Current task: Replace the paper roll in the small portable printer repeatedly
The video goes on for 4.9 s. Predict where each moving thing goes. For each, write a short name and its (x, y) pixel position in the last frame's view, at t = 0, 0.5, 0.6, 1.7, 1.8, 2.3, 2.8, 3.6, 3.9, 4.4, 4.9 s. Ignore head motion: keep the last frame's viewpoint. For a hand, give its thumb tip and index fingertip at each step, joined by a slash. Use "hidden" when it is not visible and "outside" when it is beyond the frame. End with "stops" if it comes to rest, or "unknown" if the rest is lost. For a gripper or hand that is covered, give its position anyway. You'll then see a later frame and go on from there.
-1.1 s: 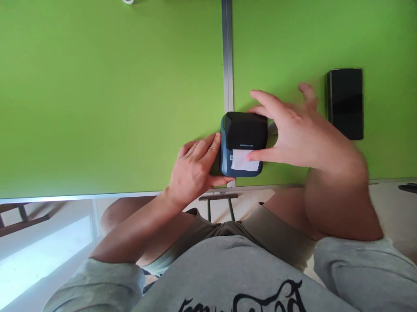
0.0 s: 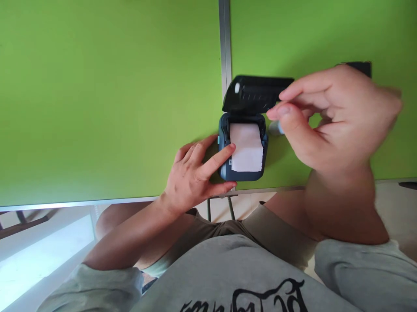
thin paper roll with wide black core: (246, 141) (245, 139) (244, 139) (401, 66) (383, 58) (323, 79) (317, 85) (318, 88) stops
white paper roll with narrow core: (276, 129) (276, 129) (276, 129) (276, 129) (276, 129) (276, 129) (276, 129) (276, 129) (291, 127) (292, 121) (283, 121)
right hand: (279, 109)/(267, 106) (250, 135)/(241, 128) (248, 135)/(239, 127) (367, 64)/(379, 33) (349, 66)/(370, 42) (306, 85)/(318, 80) (303, 96)/(320, 58) (289, 141)/(287, 113) (278, 132)/(277, 112) (277, 130)/(286, 103) (271, 132)/(279, 111)

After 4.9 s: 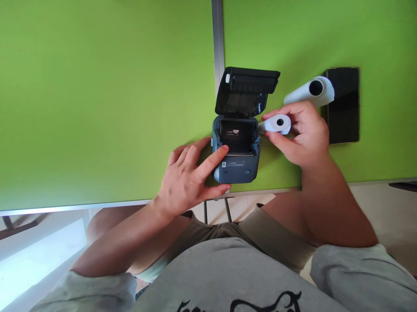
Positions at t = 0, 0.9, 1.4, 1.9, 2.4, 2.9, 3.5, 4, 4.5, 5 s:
small portable printer with black hinged lid: (238, 137) (237, 139) (236, 137) (238, 136) (238, 136) (238, 136) (238, 136) (237, 136) (237, 139) (237, 148)
white paper roll with narrow core: (275, 125) (241, 132) (238, 143) (237, 146) (239, 147) (238, 148) (238, 148) (237, 148) (240, 150) (243, 166)
left hand: (230, 186)/(226, 147) (231, 188)/(228, 148) (232, 189)/(223, 144) (230, 186)/(235, 154) (229, 186)/(236, 159) (229, 186)/(238, 157) (229, 185)/(237, 157) (229, 186)/(237, 157) (228, 185)/(236, 164) (227, 184)/(237, 163)
right hand: (264, 135)/(271, 115) (237, 136)/(239, 142) (238, 148)/(245, 155) (233, 167)/(238, 169) (232, 161)/(238, 146) (245, 156)/(240, 147) (241, 156)/(241, 148) (241, 149)/(242, 152) (268, 134)/(286, 81) (273, 142)/(260, 133)

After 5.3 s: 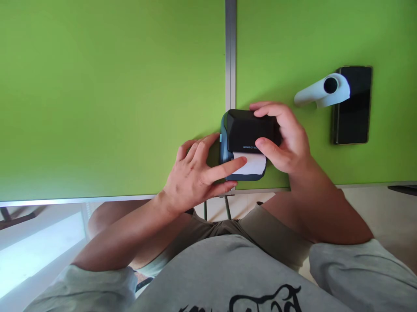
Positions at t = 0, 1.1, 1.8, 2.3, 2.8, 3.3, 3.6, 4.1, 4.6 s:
left hand: (233, 180)/(243, 156) (236, 184)/(235, 142) (239, 188)/(222, 135) (238, 183)/(224, 136) (235, 182)/(227, 137) (237, 187)/(225, 137) stops
right hand: (252, 146)/(252, 118) (249, 147)/(247, 127) (252, 146)/(250, 119) (252, 145)/(250, 119) (251, 151)/(247, 117) (246, 163)/(251, 114) (248, 162)/(257, 112) (255, 147)/(256, 115) (278, 121)/(266, 105)

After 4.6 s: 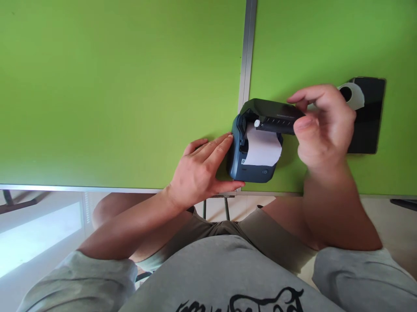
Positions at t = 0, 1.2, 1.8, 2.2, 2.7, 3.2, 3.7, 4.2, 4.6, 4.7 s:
white paper roll with narrow core: (262, 146) (258, 139) (258, 138) (263, 135) (386, 117) (334, 125) (304, 118) (302, 118) stops
right hand: (296, 123)/(282, 107) (260, 138)/(254, 132) (258, 139)/(249, 134) (265, 139)/(252, 129) (411, 104)/(331, 96) (304, 124)/(319, 133) (278, 124)/(291, 117) (283, 123)/(294, 112) (280, 129)/(298, 103) (286, 128)/(302, 104)

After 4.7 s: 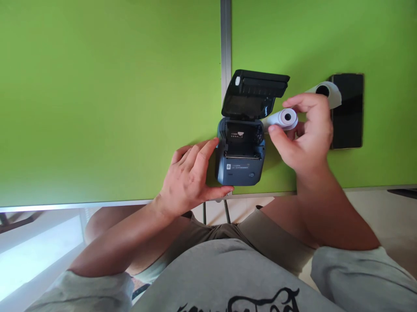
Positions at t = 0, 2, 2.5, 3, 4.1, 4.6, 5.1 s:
thin paper roll with wide black core: (322, 93) (309, 96) (288, 117) (256, 128) (247, 131) (245, 131) (243, 133)
white paper roll with narrow core: (281, 120) (290, 114) stops
right hand: (270, 131)/(281, 107) (295, 109)/(310, 74) (263, 141)/(285, 118) (250, 136)/(255, 132) (246, 134)/(245, 140) (241, 136)/(241, 138) (248, 136)/(240, 142)

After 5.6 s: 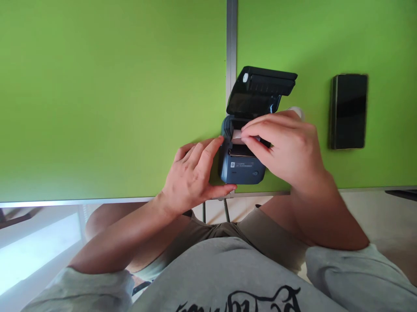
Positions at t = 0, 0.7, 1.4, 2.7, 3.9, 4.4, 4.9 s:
small portable printer with black hinged lid: (246, 138) (246, 137) (246, 137) (245, 148) stops
thin paper roll with wide black core: (244, 137) (245, 150) (247, 150) (249, 167) stops
left hand: (239, 187)/(225, 139) (238, 188)/(234, 148) (234, 188)/(243, 160) (233, 185)/(243, 160) (235, 184)/(234, 147) (238, 190)/(223, 136) (238, 190)/(222, 136)
right hand: (245, 132)/(242, 143) (243, 155)/(252, 172) (288, 121)/(300, 83) (263, 150)/(258, 155) (250, 151)/(279, 169) (256, 153)/(275, 155) (256, 156)/(276, 155)

